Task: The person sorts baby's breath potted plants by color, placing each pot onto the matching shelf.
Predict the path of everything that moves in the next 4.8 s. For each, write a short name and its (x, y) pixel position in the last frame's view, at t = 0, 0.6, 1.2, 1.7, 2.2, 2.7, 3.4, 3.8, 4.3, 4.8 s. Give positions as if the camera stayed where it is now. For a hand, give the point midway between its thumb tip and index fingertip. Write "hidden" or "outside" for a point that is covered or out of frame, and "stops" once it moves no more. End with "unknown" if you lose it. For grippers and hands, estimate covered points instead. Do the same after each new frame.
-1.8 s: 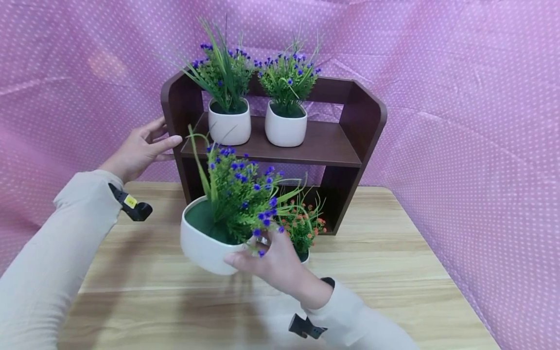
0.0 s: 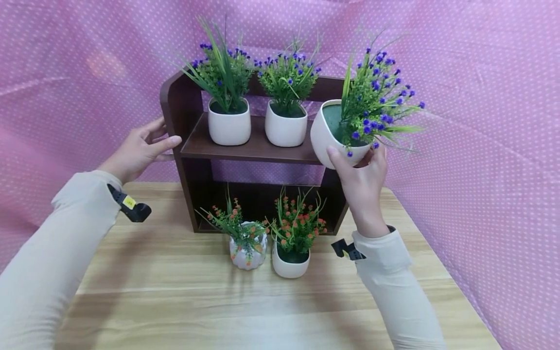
purple baby's breath in white pot: (357, 116) (347, 109) (339, 102) (336, 103) stops
right hand: (338, 138) (335, 126) (331, 118) (328, 119) (328, 119) (329, 119) (333, 119) (332, 128) (330, 179) (322, 231)

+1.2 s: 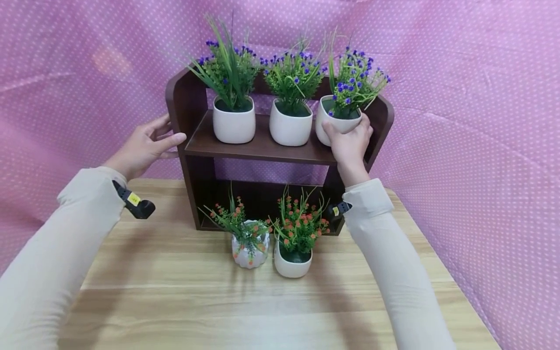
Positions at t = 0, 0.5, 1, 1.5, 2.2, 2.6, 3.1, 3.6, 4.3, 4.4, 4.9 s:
right hand: (337, 118) (333, 118) (333, 119) (334, 118) (338, 119) (338, 128) (335, 179) (326, 231) (296, 277) (290, 279) (262, 269)

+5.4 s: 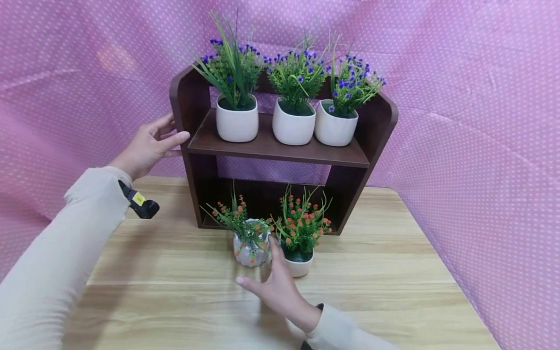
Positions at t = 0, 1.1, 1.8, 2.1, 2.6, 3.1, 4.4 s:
orange baby's breath in ribbed round pot: (250, 236) (249, 238) (240, 240) (237, 242) (236, 242) (237, 244) (237, 210)
right hand: (252, 254) (252, 245) (246, 246) (245, 247) (241, 249) (242, 252) (240, 219)

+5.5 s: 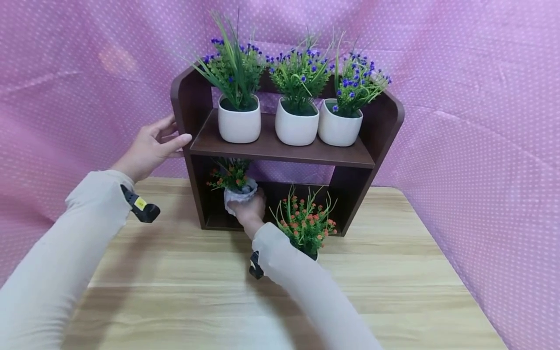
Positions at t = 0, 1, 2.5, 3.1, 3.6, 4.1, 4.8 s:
right hand: (238, 194) (239, 195) (229, 196) (245, 185) (298, 190) (343, 215) (318, 250)

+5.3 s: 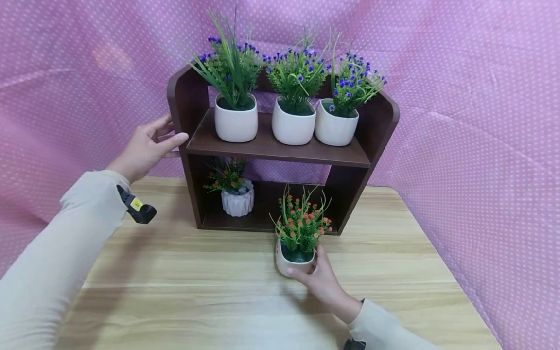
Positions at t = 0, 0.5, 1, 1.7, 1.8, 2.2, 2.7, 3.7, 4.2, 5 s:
orange baby's breath in smooth lettered pot: (297, 239) (297, 240) (301, 241) (304, 239) (303, 239) (302, 243) (302, 231) (300, 203) (300, 193) (301, 192)
right hand: (296, 251) (290, 250) (300, 253) (303, 252) (303, 252) (304, 253) (303, 240) (299, 211) (296, 198) (296, 199)

